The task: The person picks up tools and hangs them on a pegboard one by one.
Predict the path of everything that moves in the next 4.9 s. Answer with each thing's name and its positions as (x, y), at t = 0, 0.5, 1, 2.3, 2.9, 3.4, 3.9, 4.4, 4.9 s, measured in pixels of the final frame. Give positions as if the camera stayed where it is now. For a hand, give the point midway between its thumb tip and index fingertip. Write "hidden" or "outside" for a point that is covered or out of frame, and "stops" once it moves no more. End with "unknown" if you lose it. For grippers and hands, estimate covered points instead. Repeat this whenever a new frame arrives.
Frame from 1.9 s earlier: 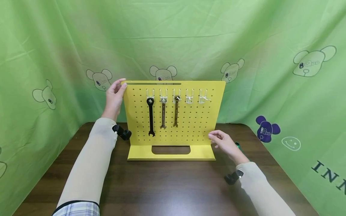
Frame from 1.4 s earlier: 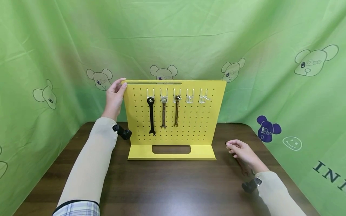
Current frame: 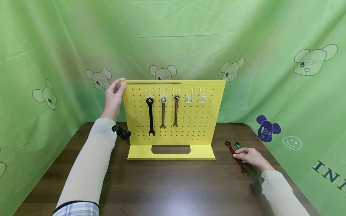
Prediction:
red wrench: (237, 158) (237, 157) (237, 158) (237, 158) (238, 158) (235, 153) (224, 145) (210, 137) (198, 126)
right hand: (244, 155) (243, 156) (244, 156) (243, 155) (243, 154) (240, 149) (231, 140) (217, 132) (206, 121)

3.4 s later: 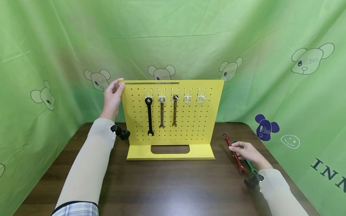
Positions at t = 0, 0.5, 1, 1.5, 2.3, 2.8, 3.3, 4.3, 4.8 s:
red wrench: (234, 152) (223, 145) (209, 136) (197, 125) (192, 119) (190, 118) (188, 115) (186, 113) (186, 113)
right hand: (239, 148) (230, 139) (216, 131) (204, 121) (199, 114) (198, 114) (196, 112) (200, 116) (205, 124)

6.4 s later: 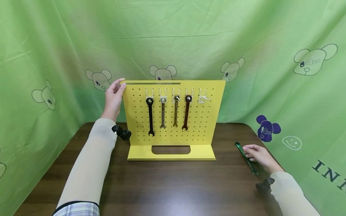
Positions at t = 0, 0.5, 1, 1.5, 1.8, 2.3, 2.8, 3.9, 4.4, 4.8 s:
green wrench: (246, 158) (246, 158) (246, 158) (246, 157) (246, 158) (247, 158) (247, 158) (239, 147) (230, 137) (222, 131)
right hand: (253, 148) (253, 151) (252, 154) (251, 155) (251, 154) (252, 154) (252, 154) (243, 142) (237, 132) (230, 126)

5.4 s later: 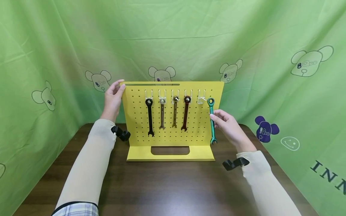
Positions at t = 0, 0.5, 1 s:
green wrench: (212, 121) (207, 120) (202, 116)
right hand: (219, 115) (213, 115) (211, 113)

